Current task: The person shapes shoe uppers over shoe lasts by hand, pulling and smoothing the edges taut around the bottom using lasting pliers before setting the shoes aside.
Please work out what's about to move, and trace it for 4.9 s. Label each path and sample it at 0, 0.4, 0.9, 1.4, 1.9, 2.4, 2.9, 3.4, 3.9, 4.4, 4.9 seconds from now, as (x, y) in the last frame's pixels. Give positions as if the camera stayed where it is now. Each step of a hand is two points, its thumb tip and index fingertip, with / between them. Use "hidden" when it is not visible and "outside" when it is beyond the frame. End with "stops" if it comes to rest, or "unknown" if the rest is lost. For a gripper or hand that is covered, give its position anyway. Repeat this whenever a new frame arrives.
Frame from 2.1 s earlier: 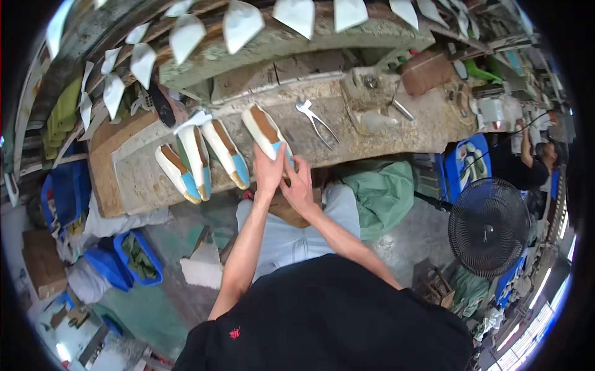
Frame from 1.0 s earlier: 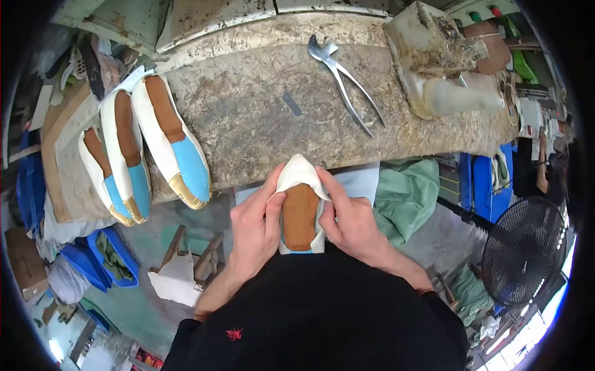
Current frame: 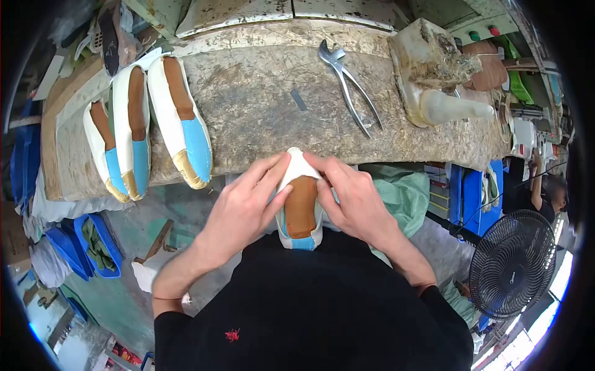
white and blue shoe on a last: (299, 199) (306, 207) (291, 209) (298, 203) (308, 195) (310, 188) (312, 184) (308, 189) (308, 195) stops
metal lasting pliers: (346, 81) (346, 81) (346, 81) (346, 81) (346, 81) (353, 86) (340, 218) (332, 216) (329, 220) (324, 221) (324, 191)
left hand: (289, 188)/(292, 154) (285, 186)/(289, 158) (276, 183)/(278, 157) (284, 183)/(286, 162) (286, 188)/(299, 153) (307, 179)/(308, 160) (310, 179)/(314, 150) (305, 184)/(310, 155) (308, 192)/(309, 161) (309, 186)/(306, 161) (308, 203)/(308, 157)
right hand: (321, 186)/(314, 155) (318, 188)/(313, 167) (312, 182)/(315, 177) (303, 189)/(317, 161) (330, 216)/(325, 172) (352, 93)/(350, 88) (345, 257)/(326, 225) (335, 249)/(324, 216) (324, 243)/(322, 226) (335, 247)/(333, 223) (317, 231)/(323, 194)

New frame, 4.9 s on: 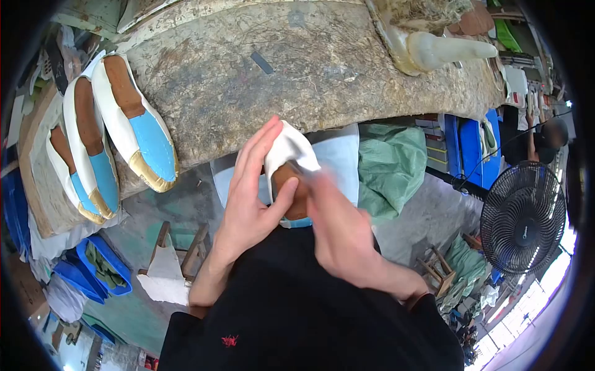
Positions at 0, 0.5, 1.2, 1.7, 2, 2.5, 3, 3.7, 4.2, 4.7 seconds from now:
white and blue shoe on a last: (291, 176) (297, 176) (298, 175) (303, 173) (326, 72) (302, 63) (299, 64) (310, 70) (323, 73) (317, 73)
metal lasting pliers: (310, 165) (320, 161) (347, 143) (349, 167) (387, 142) (331, 113) (320, 112) (340, 116) (318, 114) (355, 148)
left hand: (294, 181)/(282, 126) (292, 187)/(278, 131) (274, 186)/(265, 141) (280, 213)/(272, 176) (292, 68)/(294, 41) (290, 89)/(249, 54) (281, 89)/(243, 52) (290, 91)/(256, 53) (300, 93)/(263, 53) (291, 96)/(259, 51)
right hand: (310, 214)/(308, 170) (330, 198)/(328, 148) (316, 182)/(335, 151) (329, 202)/(332, 170) (372, 169)/(367, 129) (342, 145)/(339, 106) (337, 141)/(335, 116) (337, 148)/(330, 128) (314, 144)/(319, 128) (348, 169)/(395, 118)

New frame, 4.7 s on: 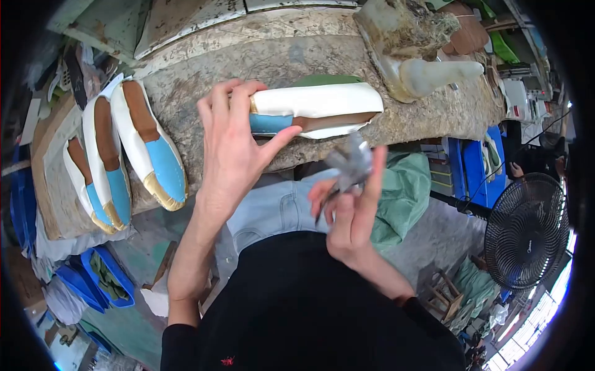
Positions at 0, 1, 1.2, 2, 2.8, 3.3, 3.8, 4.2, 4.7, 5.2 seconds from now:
white and blue shoe on a last: (311, 108) (327, 101) (327, 101) (348, 102) (333, 46) (299, 121) (313, 97) (316, 99) stops
metal lasting pliers: (344, 176) (352, 143) (352, 148) (354, 145) (377, 188) (366, 185) (322, 151) (337, 157) (332, 148) (329, 141)
left hand: (289, 129)/(260, 89) (312, 127)/(290, 88) (306, 127)/(280, 92) (350, 112)/(343, 77) outside (276, 156)/(229, 137) (294, 129)/(279, 86) (297, 125)/(282, 87) (300, 120)/(285, 79) (299, 120)/(284, 83)
right hand: (338, 195)/(383, 147) (355, 168)/(345, 145) (345, 177)/(345, 161) (351, 171)/(351, 150) (369, 203)/(367, 183) (360, 204)/(352, 180) (322, 179)/(308, 152) (332, 189)/(323, 170) (334, 183)/(322, 154) (323, 172)/(318, 145)

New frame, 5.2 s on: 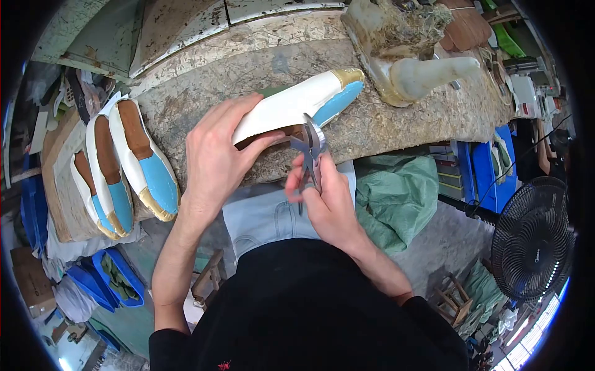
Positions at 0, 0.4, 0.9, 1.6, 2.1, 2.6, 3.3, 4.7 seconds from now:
white and blue shoe on a last: (296, 109) (301, 108) (316, 107) (300, 114) (295, 115) (297, 114) (297, 115) (292, 125)
metal lasting pliers: (311, 154) (322, 167) (322, 151) (345, 128) (287, 170) (297, 170) (291, 188) (293, 161)
left hand: (277, 135)/(259, 99) (272, 132)/(258, 96) (315, 120)/(292, 86) (265, 144)/(258, 104) (258, 141)/(254, 104) (259, 143)/(252, 105) (274, 146)/(258, 111) (262, 160)/(237, 117)
right hand: (305, 186)/(299, 159) (319, 201)/(314, 180) (331, 177)/(329, 160) (337, 139)/(370, 103) (287, 197)/(274, 170) (297, 200)/(295, 185) (296, 213)/(281, 194) (290, 170)/(312, 128)

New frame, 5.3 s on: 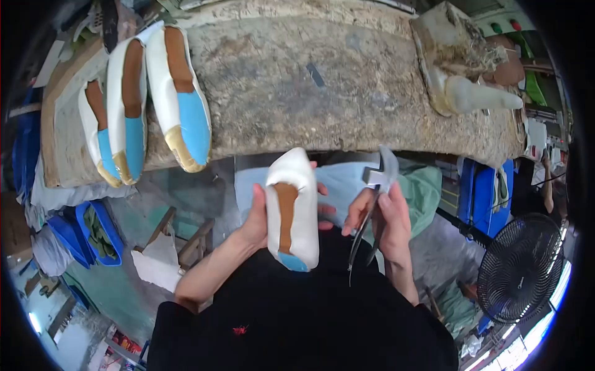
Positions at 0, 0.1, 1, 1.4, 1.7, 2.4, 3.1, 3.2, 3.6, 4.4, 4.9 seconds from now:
white and blue shoe on a last: (292, 210) (299, 206) (316, 187) (316, 188) (316, 191) (318, 187) (330, 176) (326, 167) (378, 182) (525, 136) (514, 133)
metal lasting pliers: (376, 199) (361, 199) (368, 197) (353, 188) (388, 189) (336, 185) (348, 59) (346, 66) stops
left hand: (249, 178)/(317, 165) (265, 176)/(310, 171) (290, 174)/(314, 162) (294, 175)/(315, 164) (300, 183)/(311, 169) (310, 191)/(310, 170) (316, 212)/(284, 143) (312, 205)/(278, 133) (377, 222)/(348, 163) (334, 97)/(330, 69) (244, 128)/(200, 86)
right hand: (385, 190)/(365, 171) (370, 191)/(345, 188) (344, 215)/(374, 161) (349, 202)/(371, 150) (383, 197)/(414, 143) (345, 208)/(335, 165) (358, 71)/(358, 35) (373, 60)/(379, 32) (346, 255)/(412, 197) (515, 130)/(513, 144) (470, 186)/(481, 183)

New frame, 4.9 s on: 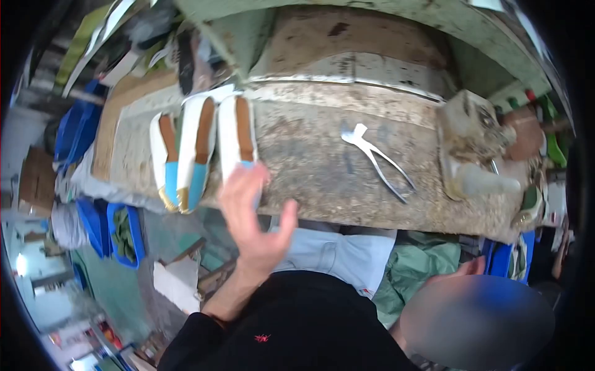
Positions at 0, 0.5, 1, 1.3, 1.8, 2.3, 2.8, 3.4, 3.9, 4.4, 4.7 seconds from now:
white and blue shoe on a last: (239, 147) (318, 219) (340, 254) (340, 253) (340, 253) (330, 250) (328, 253) (333, 248) (332, 248) (328, 251) (327, 252)
metal lasting pliers: (374, 157) (374, 157) (374, 157) (374, 157) (374, 157) (374, 157) (374, 157) (379, 264) (347, 278) (338, 275) (339, 276)
left hand: (287, 202)/(264, 172) (296, 264)/(279, 231) (320, 260)/(324, 237) (318, 258)/(321, 239) (312, 251)/(317, 241) (313, 239)/(318, 224) (329, 248)/(335, 226) (332, 250)/(343, 221) (334, 246)/(344, 223) (325, 263)/(337, 227) (332, 247)/(335, 224)
right hand: (470, 263)/(482, 260) (314, 235)/(346, 191) (347, 277)/(372, 241) (350, 277)/(371, 236) (356, 264)/(367, 231) (339, 282)/(358, 233) (375, 213)/(388, 185) (370, 288)/(363, 262) (343, 302)/(340, 276) (345, 297)/(347, 279) (350, 295)/(351, 279)

